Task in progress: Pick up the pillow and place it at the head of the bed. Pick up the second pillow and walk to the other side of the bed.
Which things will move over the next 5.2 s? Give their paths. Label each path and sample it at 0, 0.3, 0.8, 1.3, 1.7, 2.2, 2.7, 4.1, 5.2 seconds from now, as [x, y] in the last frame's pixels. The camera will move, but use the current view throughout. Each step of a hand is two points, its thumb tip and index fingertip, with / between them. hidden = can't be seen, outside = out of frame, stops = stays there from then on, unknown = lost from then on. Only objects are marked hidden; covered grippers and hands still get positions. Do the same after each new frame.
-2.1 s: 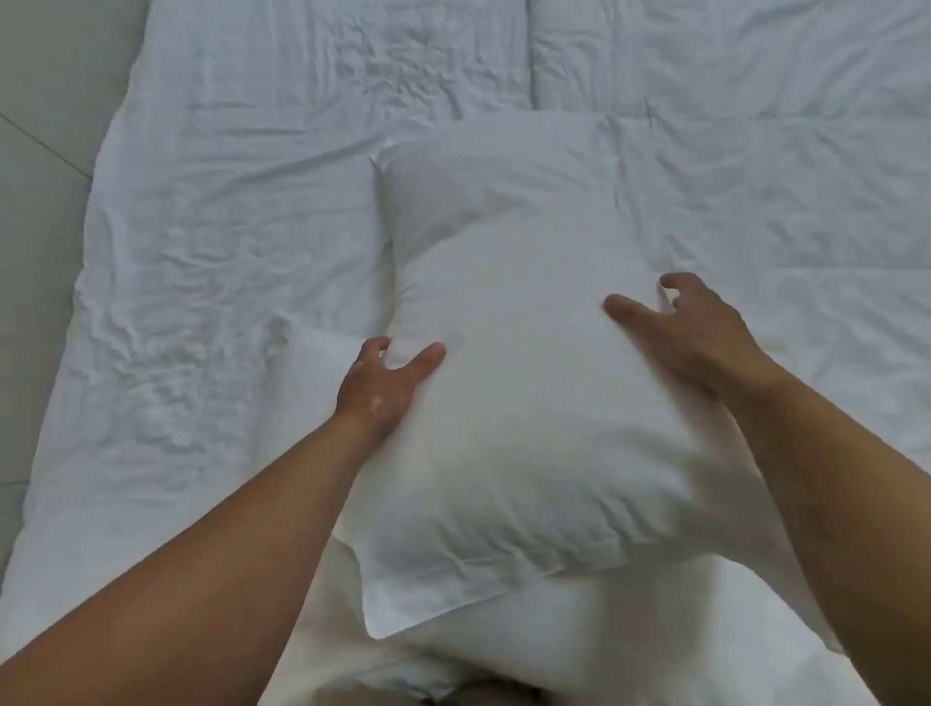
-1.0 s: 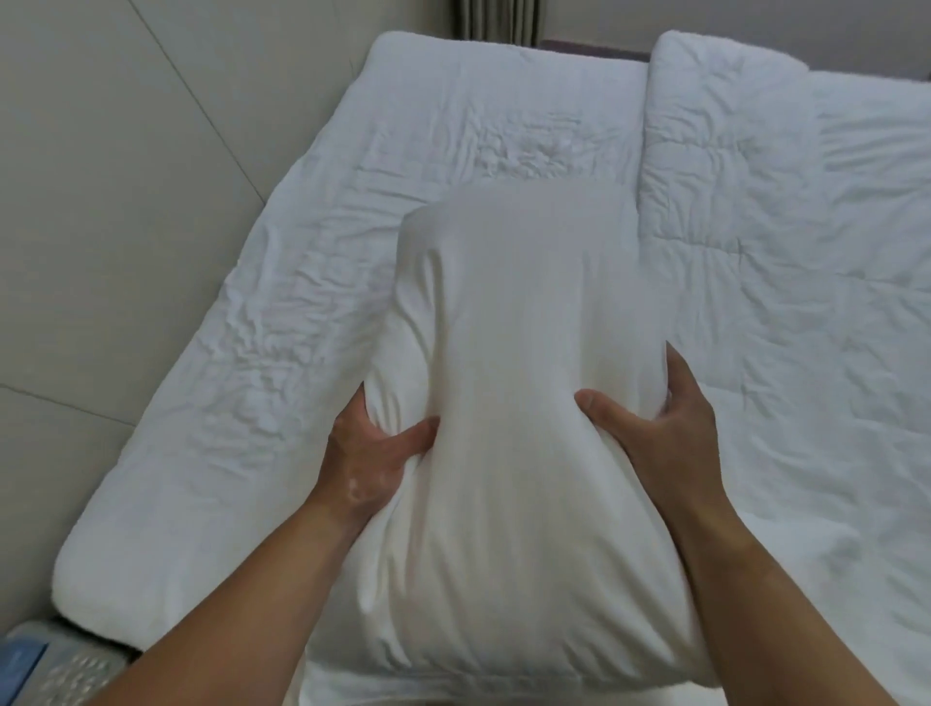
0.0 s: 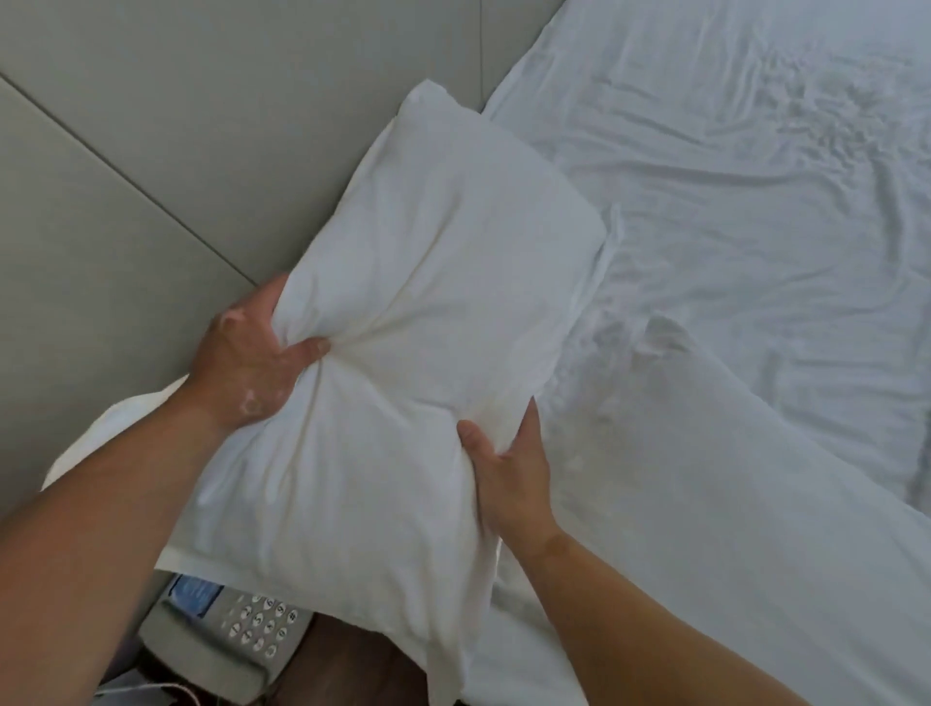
white pillow with flanged case: [407, 371] [412, 372] [434, 373] [463, 377] [450, 398] [388, 338] [375, 320] [354, 328] [302, 283]
left hand: [333, 346]/[297, 284] [307, 384]/[282, 335] [291, 399]/[254, 371] [270, 430]/[238, 408] [265, 446]/[238, 439] [192, 421]/[146, 414] [205, 413]/[128, 384] [160, 436]/[113, 430] outside
right hand: [462, 423]/[505, 380] [422, 441]/[457, 428] [411, 312]/[415, 272] [389, 269]/[345, 227] [409, 265]/[394, 237] [402, 165]/[400, 135] [447, 163]/[383, 105] [393, 103]/[361, 79] outside

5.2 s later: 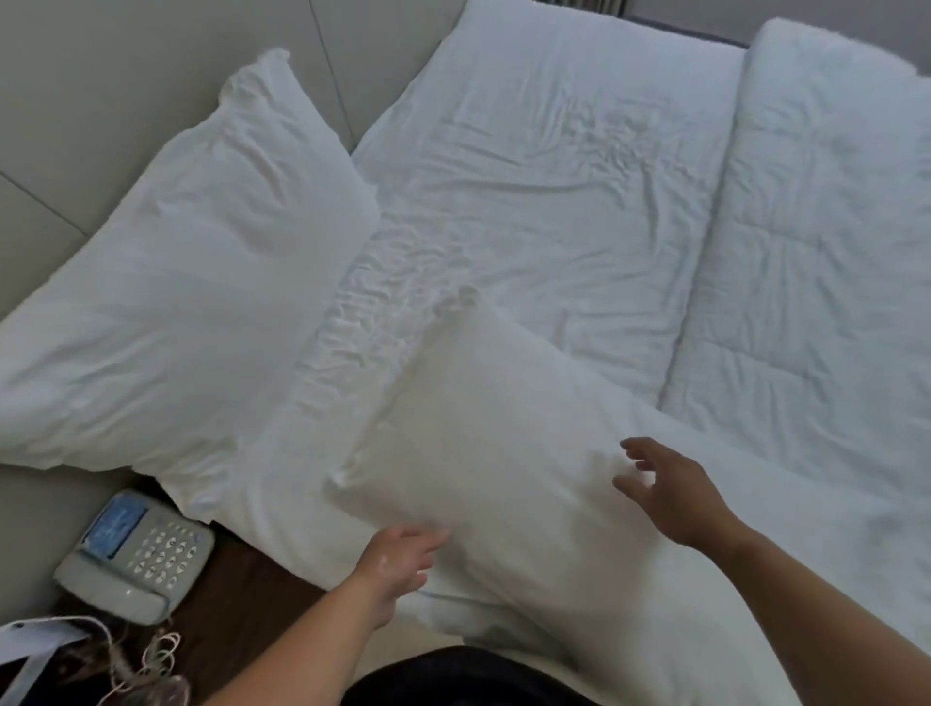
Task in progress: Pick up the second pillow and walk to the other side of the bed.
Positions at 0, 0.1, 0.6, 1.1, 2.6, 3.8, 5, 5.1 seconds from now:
white pillow: [596, 517] [596, 517] [596, 517] [581, 502] outside hidden hidden hidden
left hand: [452, 541]/[438, 545] [476, 550]/[463, 559] [537, 532]/[533, 557] [558, 541]/[541, 542] outside unknown
right hand: [613, 487]/[620, 453] [627, 483]/[633, 449] [595, 446]/[614, 401] [590, 438]/[599, 423] outside unknown

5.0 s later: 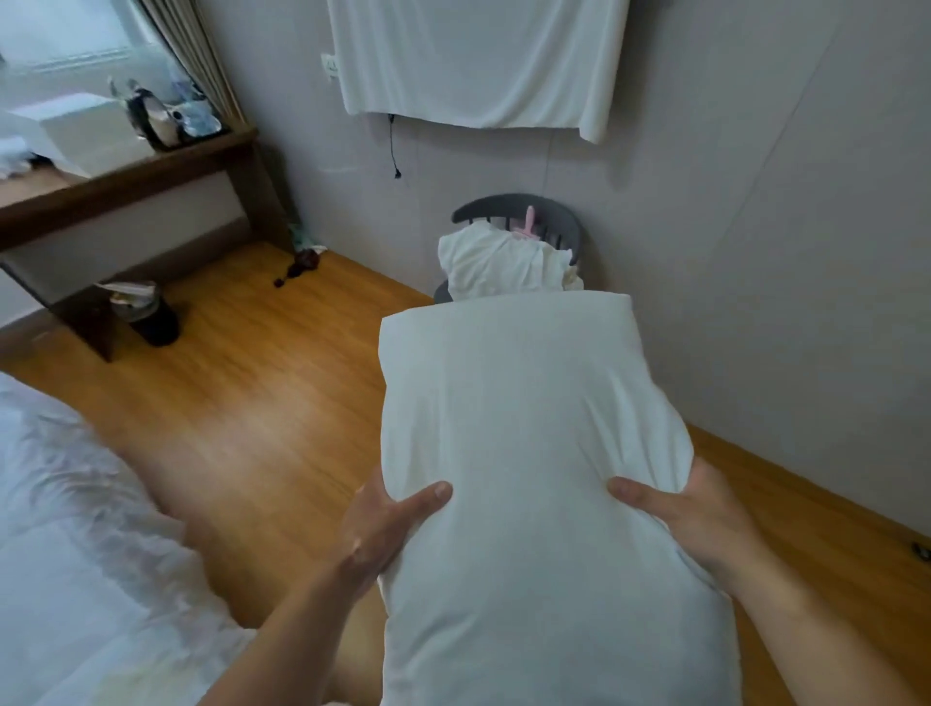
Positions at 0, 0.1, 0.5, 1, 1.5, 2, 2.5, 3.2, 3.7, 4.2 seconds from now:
white pillow: [535, 502] [491, 446] [376, 316] [247, 276] [108, 243] outside outside outside outside outside
left hand: [451, 489]/[429, 451] [418, 441]/[398, 416] [323, 315]/[302, 324] [206, 293]/[184, 302] [61, 255]/[38, 276] outside outside outside outside outside
right hand: [607, 489]/[627, 446] [556, 428]/[574, 392] [414, 288]/[420, 271] [270, 246]/[272, 234] [125, 211]/[133, 203] [17, 181]/[31, 180] outside outside outside outside

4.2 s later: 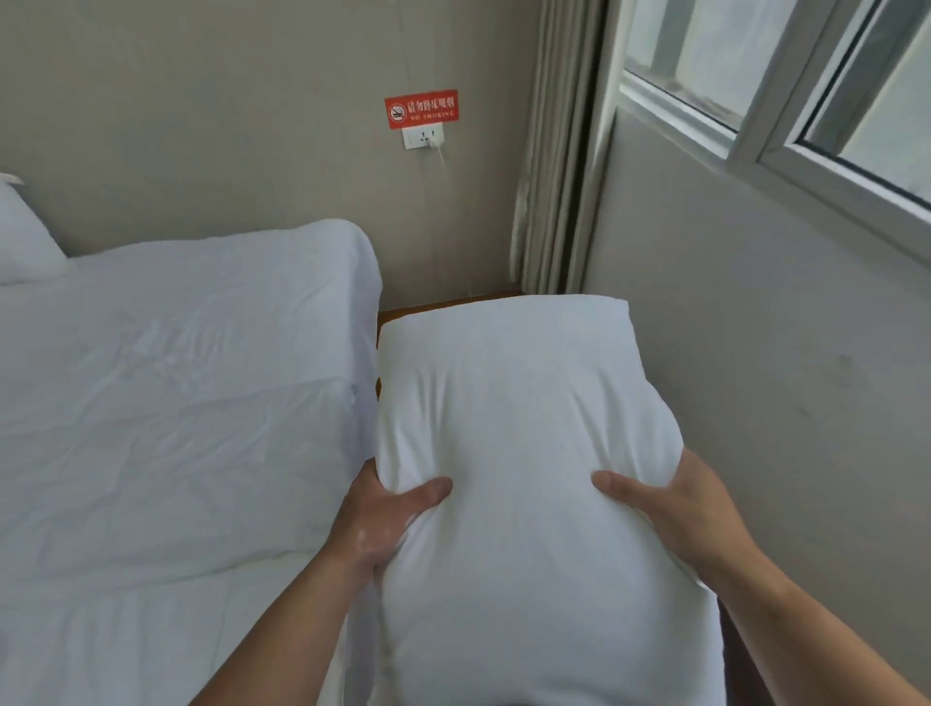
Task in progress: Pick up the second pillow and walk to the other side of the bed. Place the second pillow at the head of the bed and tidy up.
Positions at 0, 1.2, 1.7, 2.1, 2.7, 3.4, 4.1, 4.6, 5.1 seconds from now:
white pillow: [531, 495] [343, 184] [298, 145] [247, 152] [239, 213] [225, 206] [244, 202] [236, 171] [243, 181]
left hand: [454, 483]/[423, 460] [304, 189]/[289, 205] [270, 150]/[248, 166] [226, 175]/[207, 180] [251, 244]/[248, 255] [189, 210]/[191, 195] [177, 200]/[174, 199] [166, 167]/[160, 162] [163, 174]/[164, 170]
right hand: [593, 483]/[611, 441] [366, 164]/[376, 151] [313, 128]/[314, 116] [248, 129]/[241, 112] [226, 195]/[212, 185] [237, 193]/[218, 186] [293, 185]/[300, 181] [282, 151]/[286, 142] [300, 162]/[300, 151]

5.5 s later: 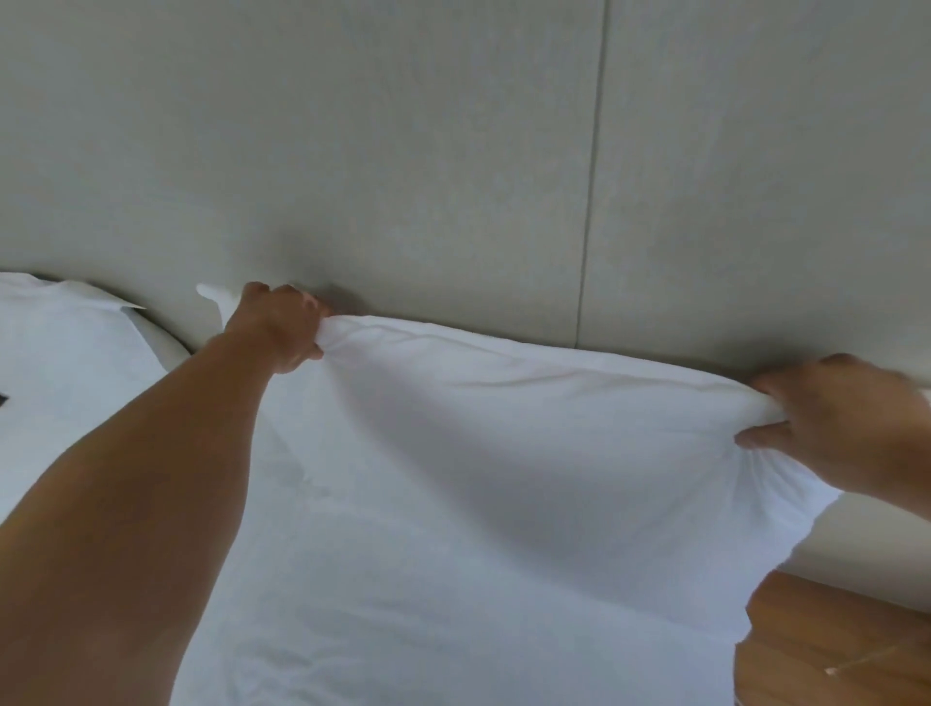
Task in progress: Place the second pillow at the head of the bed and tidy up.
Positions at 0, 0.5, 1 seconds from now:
white pillow: [516, 451] [504, 453] [491, 452]
right hand: [731, 435]/[749, 413] [704, 443]/[712, 415] [686, 442]/[699, 414]

